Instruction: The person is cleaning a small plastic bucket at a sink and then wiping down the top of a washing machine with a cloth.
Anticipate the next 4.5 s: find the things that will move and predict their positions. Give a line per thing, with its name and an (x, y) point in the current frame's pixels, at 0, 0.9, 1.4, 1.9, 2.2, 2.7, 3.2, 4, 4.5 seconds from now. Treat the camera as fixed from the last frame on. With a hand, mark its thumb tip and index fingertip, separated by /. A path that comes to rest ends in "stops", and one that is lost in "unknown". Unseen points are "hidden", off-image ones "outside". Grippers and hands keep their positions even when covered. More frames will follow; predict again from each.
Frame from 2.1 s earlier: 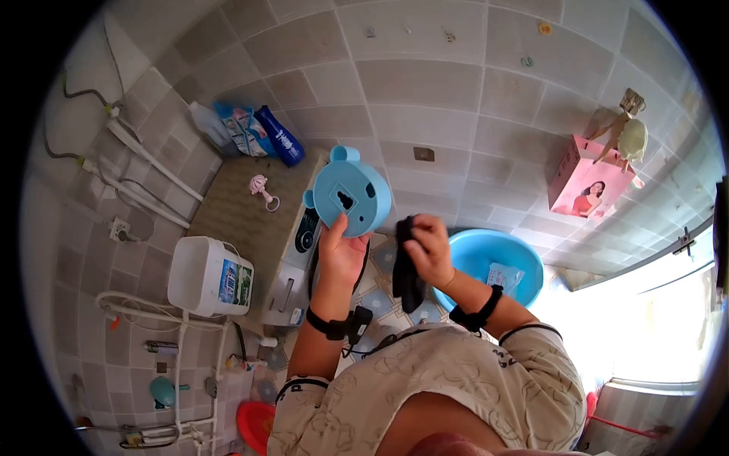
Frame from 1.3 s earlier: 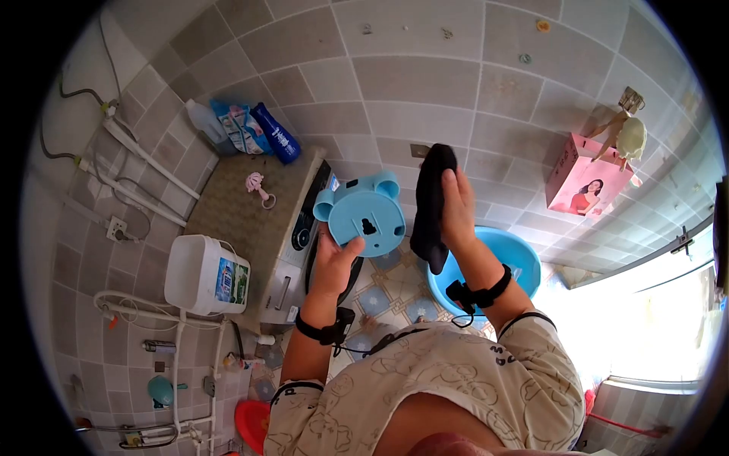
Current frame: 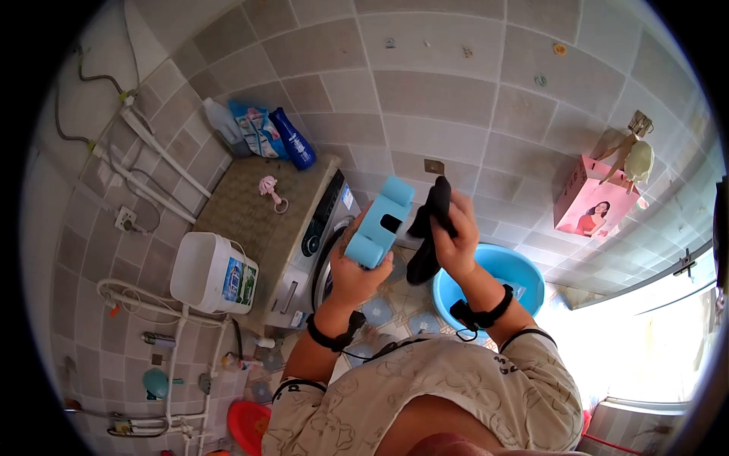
blue bear-shaped plastic holder: (380, 223) (386, 199) (383, 204) (378, 195) (360, 200) (366, 198) (392, 216) (340, 199) (311, 195)
black cloth: (431, 230) (405, 245) (406, 251) (380, 244) (408, 226) (419, 278) (402, 180) (372, 255) (344, 241)
left hand: (391, 254)/(373, 213) (388, 229)/(372, 197) (388, 231)/(376, 202) (385, 217)/(356, 190) (371, 220)/(343, 189) (372, 213)/(351, 185) (404, 230)/(384, 196) (342, 214)/(335, 199) (294, 256)/(294, 251)
right hand: (433, 222)/(434, 196) (411, 239)/(397, 216) (411, 248)/(398, 227) (394, 256)/(386, 238) (405, 235)/(403, 217) (410, 234)/(401, 220) (401, 176)/(401, 159) (366, 222)/(369, 205) (327, 198)/(326, 201)

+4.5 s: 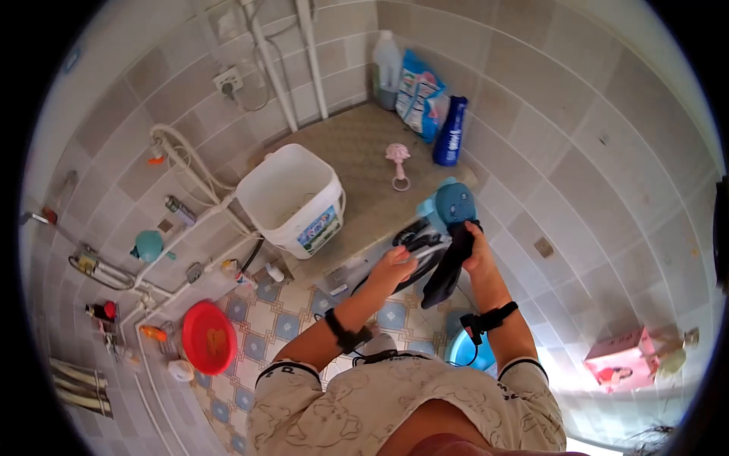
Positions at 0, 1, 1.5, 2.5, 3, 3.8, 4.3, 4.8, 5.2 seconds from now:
blue bear-shaped plastic holder: (452, 205) (425, 169) stops
black cloth: (449, 264) (429, 203) (378, 216) stops
white square plastic bucket: (292, 202) (292, 206) (284, 211) (298, 209) (256, 220) (272, 233) (380, 229) (468, 328) (508, 385)
small round white cap: hidden (279, 186) (279, 186) (299, 192) (308, 195) (412, 190) (481, 319) (504, 356) (521, 385)
thin metal stick: hidden (270, 202) (270, 202) (287, 201) (295, 200) (406, 178) (495, 308) (494, 455) hidden
left hand: (410, 255)/(405, 245) (247, 205)/(245, 192) (243, 223)/(224, 213) (273, 232)/(244, 214) (228, 238)/(207, 233) (229, 256)/(219, 246) (333, 228)/(341, 219) (465, 324)/(470, 301) (513, 392)/(519, 362)
right hand: (465, 219)/(457, 219) (422, 154)/(418, 151) (343, 178)/(343, 165) (299, 227)/(298, 227) (290, 187)/(286, 191) (409, 168)/(405, 172) (495, 307)/(492, 306) outside outside

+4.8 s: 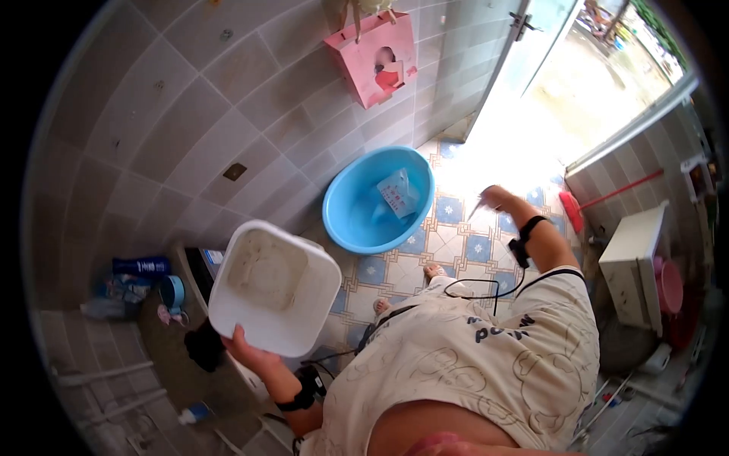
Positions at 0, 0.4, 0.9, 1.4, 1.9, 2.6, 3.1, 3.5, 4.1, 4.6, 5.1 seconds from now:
white square plastic bucket: (273, 287) (344, 235) (331, 306) (338, 426) outside outside (505, 452) (600, 357) (645, 290) (672, 252) (681, 242)
small round white cap: (314, 239) (346, 219) (396, 191) (353, 242) (371, 269) hidden hidden hidden hidden hidden hidden
left hand: (236, 323)/(225, 309) (307, 270)/(279, 259) (310, 349)/(281, 348) outside outside outside (541, 431)/(544, 425) (611, 325)/(607, 318) (645, 270)/(641, 268) (672, 240)/(668, 236) (684, 231)/(680, 228)
right hand: (487, 196)/(485, 193) (525, 96)/(520, 98) (391, 160)/(378, 186) (342, 246)/(337, 244) (313, 239)/(314, 232) (198, 374)/(180, 368) outside outside (621, 406)/(623, 407) (666, 319)/(663, 320) (685, 307)/(683, 306)

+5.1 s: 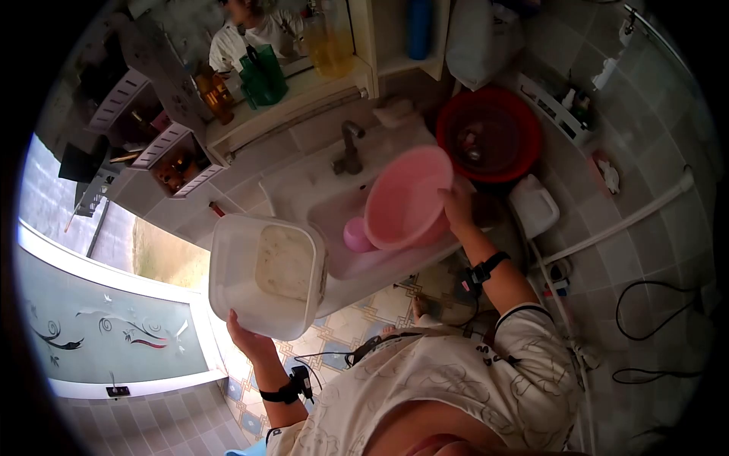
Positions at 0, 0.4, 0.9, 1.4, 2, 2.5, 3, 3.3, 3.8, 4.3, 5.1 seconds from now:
white square plastic bucket: (268, 276) (286, 255) (308, 231) (296, 237) (285, 239) (276, 245) (284, 231) (318, 225) (362, 215) (365, 208) (385, 203)
pink plastic basin: (409, 198) (422, 171) (476, 143) (478, 146) (490, 136) (480, 128) stops
pink water scoop: (359, 235) (359, 235) (359, 235) (359, 235) (359, 235) (359, 235) (359, 234) (379, 174) (462, 138) stops
brown cleaning rag: (485, 210) (485, 210) (485, 210) (485, 210) (485, 210) (485, 210) (485, 210) (485, 210) (485, 210) (485, 210) (464, 210)
right hand: (441, 186)/(440, 185) (443, 208)/(453, 210) (507, 157)/(512, 165) (524, 152)/(521, 152) (530, 151)/(527, 148) (469, 171)/(470, 170) (351, 240)/(347, 211) (388, 180)/(383, 155) (431, 148)/(425, 135) (322, 186)/(321, 169) (474, 219)/(472, 203)

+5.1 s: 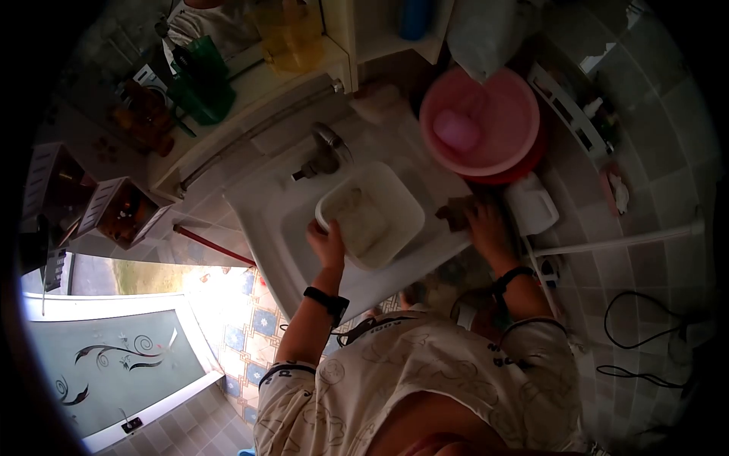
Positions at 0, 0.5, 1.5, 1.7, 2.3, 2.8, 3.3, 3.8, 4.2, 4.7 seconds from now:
brown cleaning rag: (458, 213) (379, 184) (344, 212) (342, 212) (365, 221) (357, 200) (352, 220) (362, 205) (351, 206) (340, 216)
right hand: (470, 225)/(468, 207) (386, 196)/(378, 191) (343, 225)/(336, 214) (342, 232)/(334, 224) (361, 223)/(356, 208) (351, 211)/(349, 199) (346, 227)/(345, 217) (356, 223)/(354, 215) (346, 228)/(337, 216) (340, 226)/(333, 215)

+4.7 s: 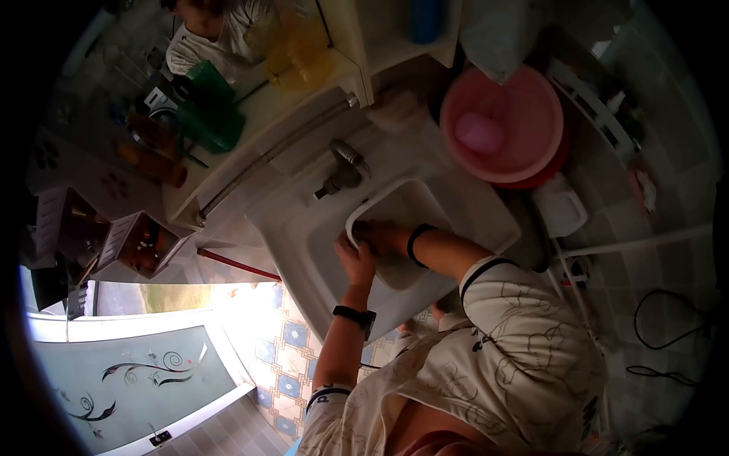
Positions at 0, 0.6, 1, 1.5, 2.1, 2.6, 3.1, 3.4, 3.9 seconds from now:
white square plastic bucket: (396, 231) (394, 234) (392, 235) (394, 237) (384, 242) stops
brown cleaning rag: (367, 233) (382, 239) (379, 252) (376, 249) (358, 222) (377, 235) (376, 228) stops
left hand: (361, 239)/(346, 226) (358, 238)/(346, 224) (355, 242)/(344, 229) (354, 242)/(343, 230) (348, 235)/(326, 225) (361, 237)/(340, 226) stops
right hand: (366, 241)/(359, 230) (378, 244)/(371, 233) (369, 246)/(364, 241) (373, 248)/(373, 245) (360, 239)/(353, 234) (370, 240)/(369, 230) (370, 238)/(371, 225) (368, 230)/(368, 215) (372, 223)/(372, 217)

